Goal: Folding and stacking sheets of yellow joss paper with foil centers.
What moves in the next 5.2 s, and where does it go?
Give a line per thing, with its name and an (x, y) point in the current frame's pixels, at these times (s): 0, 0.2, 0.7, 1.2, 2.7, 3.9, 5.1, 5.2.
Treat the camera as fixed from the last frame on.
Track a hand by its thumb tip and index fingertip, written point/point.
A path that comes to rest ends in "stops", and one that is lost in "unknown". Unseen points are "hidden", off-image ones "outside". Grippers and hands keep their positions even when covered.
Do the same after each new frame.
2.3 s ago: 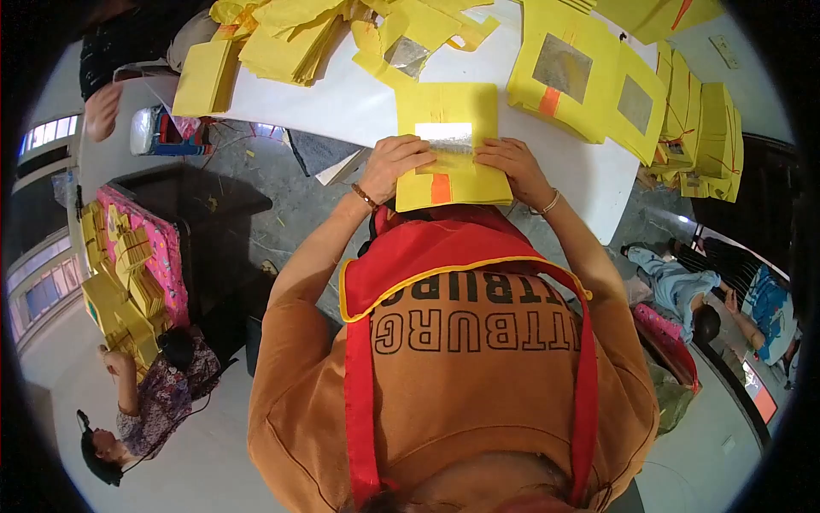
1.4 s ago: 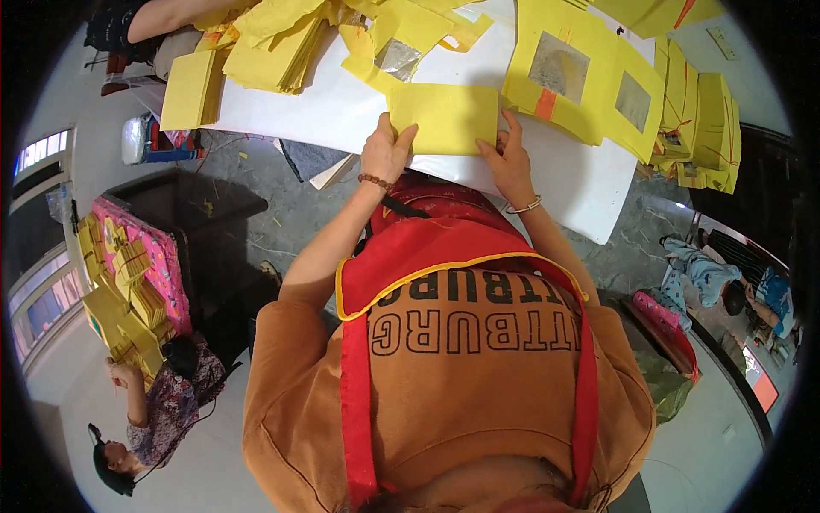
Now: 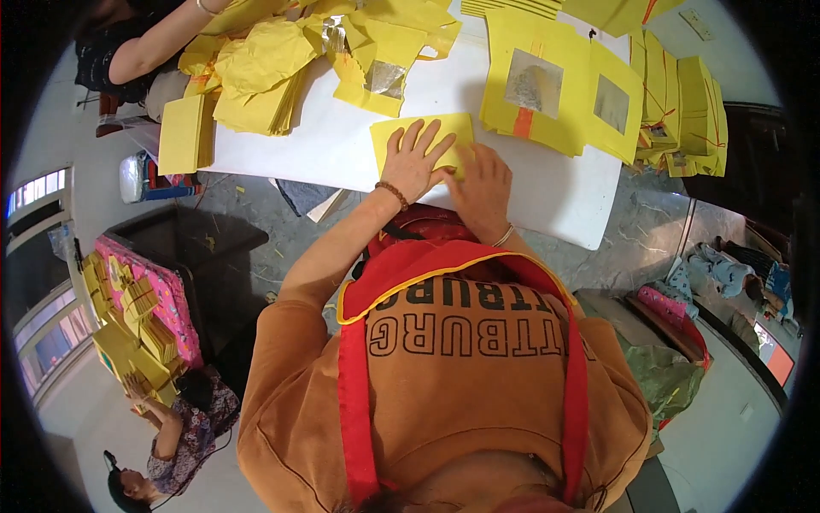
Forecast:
folded yellow joss paper bundle: (423, 146) (424, 140) (430, 146) (420, 146) (453, 184) (585, 203) (580, 196) (581, 195)
left hand: (447, 167)/(452, 137) (440, 167)/(445, 139) (410, 175)/(412, 132) (414, 196)/(416, 147) (422, 201)/(439, 171) (561, 219)/(586, 210) (491, 104)/(483, 85) (492, 105)/(484, 87)
right hand: (454, 169)/(470, 137) (418, 169)/(418, 130) (410, 167)/(417, 131) (413, 173)/(424, 129) (485, 172)/(478, 148) (588, 223)/(601, 203) (562, 202)/(583, 181) (563, 202)/(584, 182)

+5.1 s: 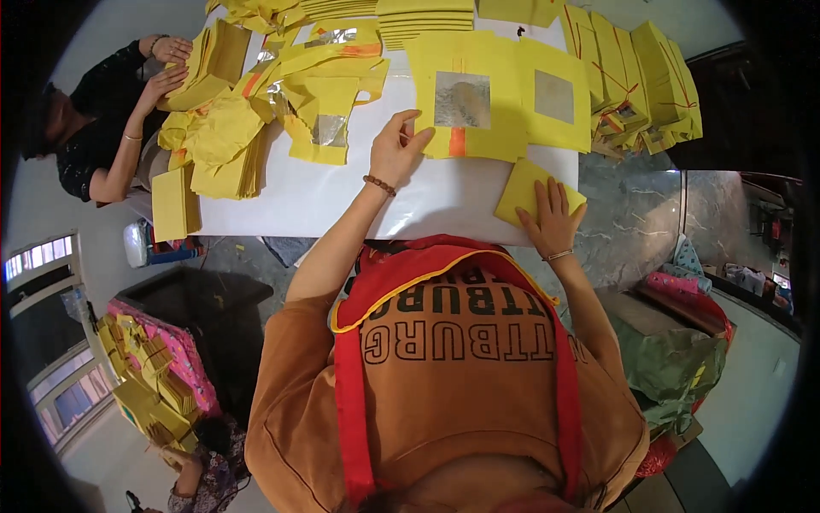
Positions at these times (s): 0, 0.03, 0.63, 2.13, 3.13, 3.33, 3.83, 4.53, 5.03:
left hand: (425, 133)/(415, 116) (427, 134)/(417, 117) (418, 147)/(409, 130) (441, 143)/(441, 125) (437, 144)/(437, 140) (438, 144)/(438, 138) (441, 148)/(442, 142) (452, 159)/(451, 127) (473, 152)/(467, 114)
right hand: (524, 209)/(542, 183) (526, 209)/(543, 183) (517, 140)/(523, 126) (524, 136)/(525, 120) (513, 137)/(513, 119) (509, 135)/(511, 117) (510, 129)/(508, 118) (493, 151)/(506, 115) (491, 144)/(492, 110)

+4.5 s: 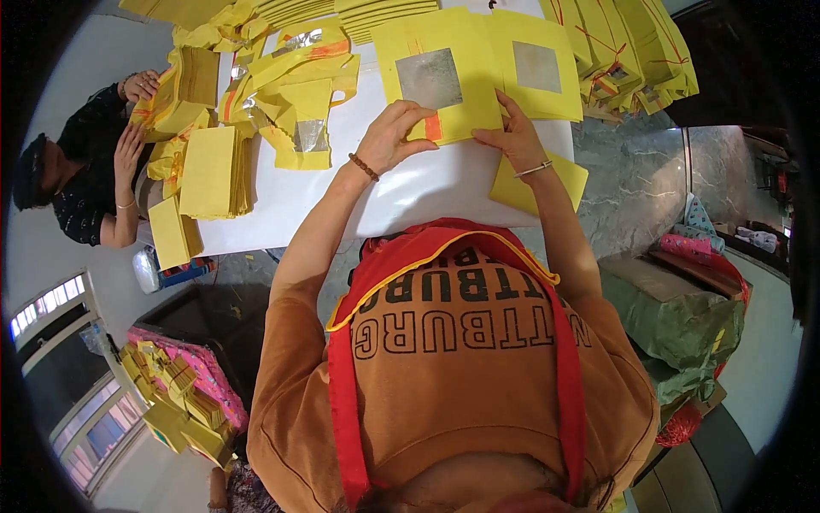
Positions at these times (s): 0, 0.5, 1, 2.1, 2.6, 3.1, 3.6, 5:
left hand: (436, 148)/(431, 115) (456, 138)/(445, 99) (435, 113)/(432, 97) (441, 117)/(448, 103) (457, 128)/(461, 91) (440, 112)/(456, 93) (461, 146)/(465, 109) (464, 123)/(479, 76)
right hand: (478, 134)/(488, 94) (474, 128)/(472, 91) (478, 121)/(473, 93) (491, 114)/(490, 107) (493, 108)/(496, 84) (503, 119)/(503, 104) (505, 109)/(505, 95) (489, 102)/(488, 88)

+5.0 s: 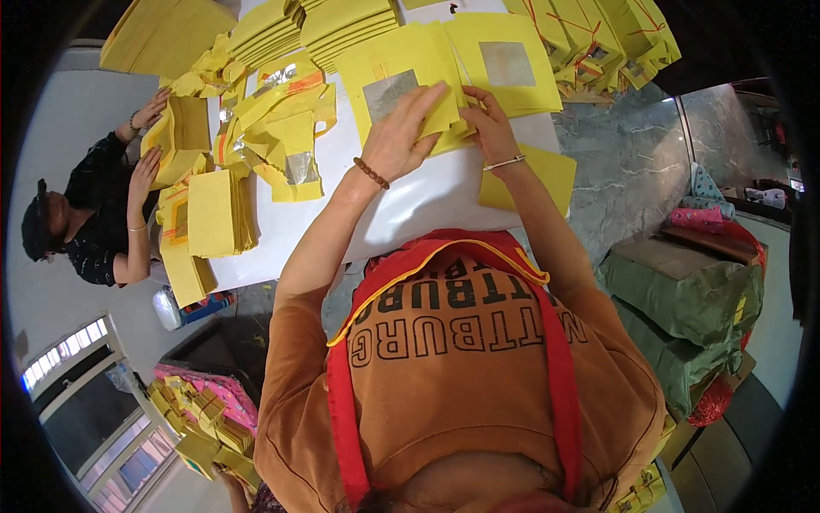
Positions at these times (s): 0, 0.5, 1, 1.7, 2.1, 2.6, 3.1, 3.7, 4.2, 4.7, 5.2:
left hand: (438, 135)/(443, 87) (436, 93)/(394, 65) (421, 80)/(421, 81) (416, 86)/(416, 93) (423, 83)/(422, 78) (432, 89)/(425, 76) (425, 94)/(424, 87) (416, 93)/(418, 82) (430, 95)/(425, 82) (408, 103)/(407, 92) (410, 106)/(415, 99)
right hand: (461, 110)/(460, 95) (447, 116)/(438, 98) (427, 119)/(430, 104) (444, 111)/(445, 93) (434, 122)/(441, 97) (429, 126)/(438, 99) (432, 123)/(438, 102) (437, 115)/(440, 101) (435, 120)/(440, 101) (449, 120)/(446, 98) (427, 135)/(425, 110)

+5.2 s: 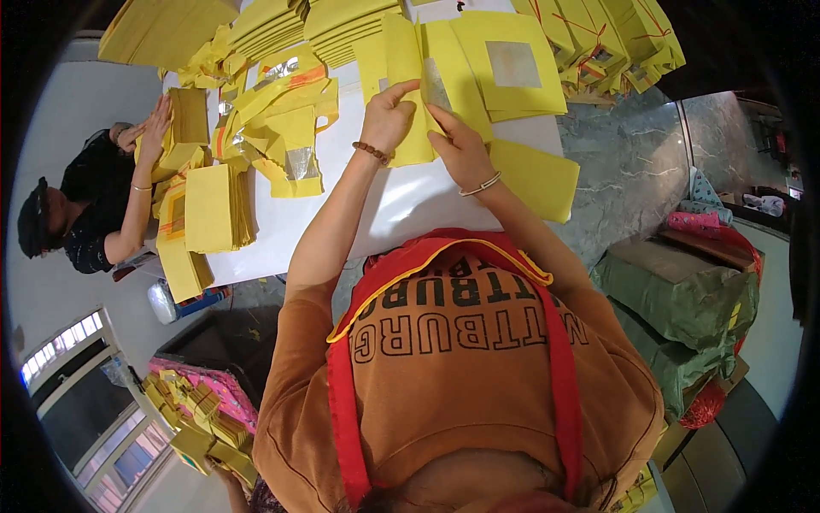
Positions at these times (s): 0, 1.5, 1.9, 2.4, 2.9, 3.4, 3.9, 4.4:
left hand: (415, 103)/(420, 96) (433, 94)/(425, 93) (425, 94)/(420, 108) (387, 84)/(387, 96) (396, 91)/(390, 82) (395, 102)/(406, 81) (407, 101)/(414, 85) (409, 94)/(411, 102)
right hand: (432, 134)/(430, 108) (445, 136)/(437, 118) (455, 116)/(454, 98) (486, 102)/(480, 88) (418, 131)/(411, 112) (467, 124)/(476, 97) (464, 124)/(466, 97) (427, 134)/(426, 118)

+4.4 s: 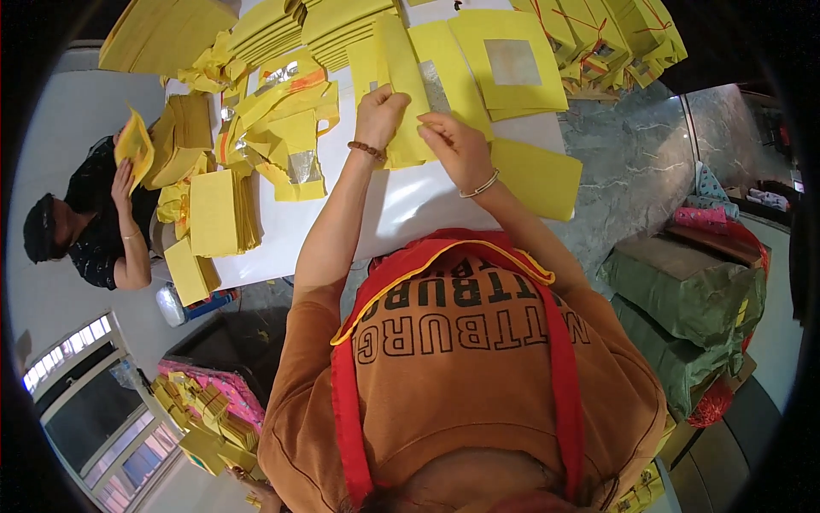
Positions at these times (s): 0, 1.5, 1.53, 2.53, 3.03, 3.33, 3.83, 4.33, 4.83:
yellow joss paper sheets with foil centers: (397, 90) (422, 129) (422, 127) (465, 103) (472, 103) (462, 101) (497, 84) (465, 85) (467, 82)
left hand: (407, 96)/(410, 103) (356, 136)/(333, 118) (363, 139)/(343, 117) (391, 154)/(414, 124) (425, 135)/(418, 102) (420, 125)/(419, 101) (468, 124)/(484, 94) (448, 137)/(459, 117) (462, 135)/(458, 109)
right hand: (426, 135)/(425, 120) (476, 125)/(453, 121) (478, 124)/(455, 119) (496, 135)/(483, 103) (504, 121)/(514, 97) (507, 108)/(518, 86) (519, 85)/(494, 67) (498, 95)/(482, 85) (513, 92)/(491, 83)

